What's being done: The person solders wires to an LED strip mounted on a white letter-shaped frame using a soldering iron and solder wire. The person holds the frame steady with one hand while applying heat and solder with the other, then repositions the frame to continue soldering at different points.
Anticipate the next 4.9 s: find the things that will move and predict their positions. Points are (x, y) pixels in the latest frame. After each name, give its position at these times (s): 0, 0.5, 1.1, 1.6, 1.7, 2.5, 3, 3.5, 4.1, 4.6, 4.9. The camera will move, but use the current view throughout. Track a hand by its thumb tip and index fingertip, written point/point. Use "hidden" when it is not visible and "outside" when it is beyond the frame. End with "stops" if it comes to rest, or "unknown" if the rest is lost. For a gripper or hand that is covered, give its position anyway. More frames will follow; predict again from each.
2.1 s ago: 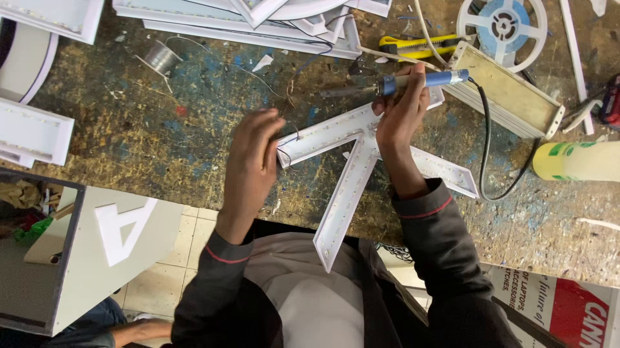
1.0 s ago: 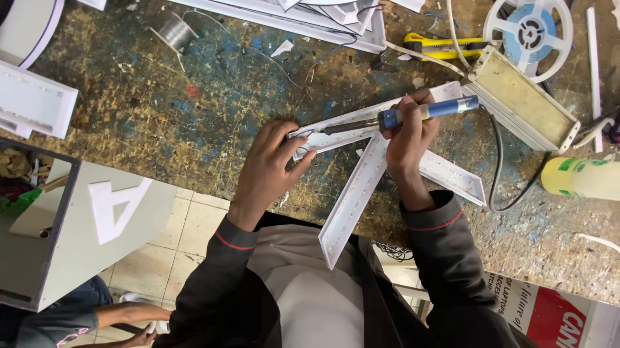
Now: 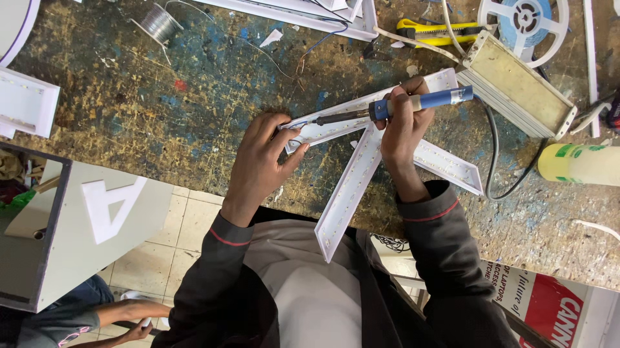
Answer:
blue-handled soldering iron: (380, 110) (379, 112) (375, 118) (372, 126) (372, 126) (378, 118) (377, 117) (376, 118) (375, 119) (377, 112) (383, 114)
right hand: (397, 88)/(396, 99) (395, 89)/(394, 98) (393, 100)/(397, 108) (381, 115)/(389, 121) (382, 113)/(388, 120) (395, 98)/(399, 108) (393, 97)/(398, 107) (393, 101)/(397, 110) (390, 103)/(394, 109) (385, 103)/(391, 101) (397, 107)/(396, 104)

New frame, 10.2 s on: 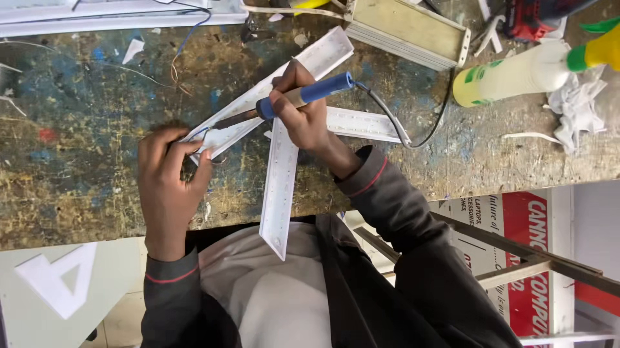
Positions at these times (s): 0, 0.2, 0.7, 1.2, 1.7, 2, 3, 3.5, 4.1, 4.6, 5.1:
blue-handled soldering iron: (267, 107) (268, 114) (265, 116) (258, 114) (269, 106) (267, 106) (271, 107) (266, 107) (266, 106) (273, 113) (272, 119)
left hand: (206, 150)/(197, 147) (194, 161)/(196, 154) (194, 150)/(193, 154) (189, 152)/(178, 161) (195, 152)/(185, 158) (195, 151)/(186, 155) (193, 152)/(185, 158) (194, 152)/(186, 158) (194, 152)/(184, 157) (194, 153)/(184, 160) (197, 149)/(194, 158)
right hand: (272, 92)/(285, 99) (271, 96)/(278, 100) (268, 99)/(276, 104) (261, 102)/(274, 102) (275, 90)/(286, 95) (273, 88)/(284, 94) (278, 91)/(289, 95) (272, 88)/(286, 94) (272, 90)/(283, 94) (284, 105)/(287, 106) (280, 115)/(284, 117)

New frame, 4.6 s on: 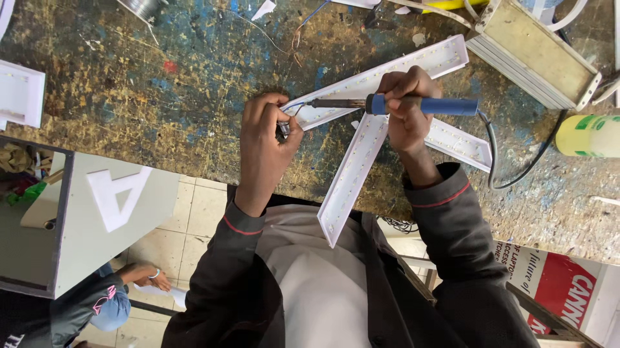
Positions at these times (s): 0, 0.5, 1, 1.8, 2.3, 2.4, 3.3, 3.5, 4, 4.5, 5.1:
right hand: (392, 101)/(393, 102) (384, 109)/(389, 112) (402, 93)/(406, 99) (394, 96)/(396, 98) (391, 106)/(391, 105) (392, 105)/(391, 105) (397, 96)/(399, 101) (392, 107)/(395, 106) (389, 104)/(392, 108) (394, 98)/(396, 100) (392, 92)/(398, 97)

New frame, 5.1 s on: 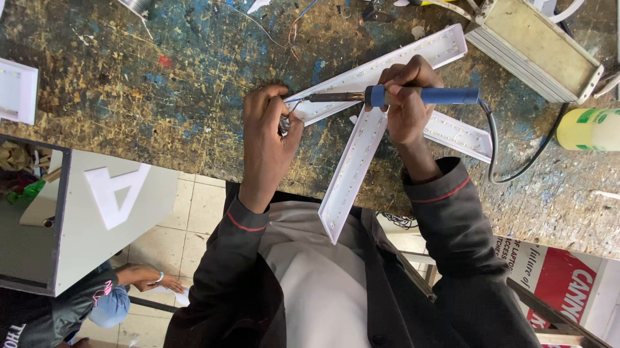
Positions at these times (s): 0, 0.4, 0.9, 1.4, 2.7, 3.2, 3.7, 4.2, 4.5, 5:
blue-handled soldering iron: (376, 96) (376, 92) (380, 94) (420, 52) (380, 75) stops
left hand: (294, 115)/(286, 120) (292, 115)/(284, 119) (288, 109)/(285, 115) (289, 113)/(284, 120) (291, 103)/(289, 102) stops
right hand: (389, 85)/(396, 90) (392, 82)/(399, 87) (394, 84)/(398, 87) (445, 50)/(440, 44) (396, 52)/(390, 66) stops

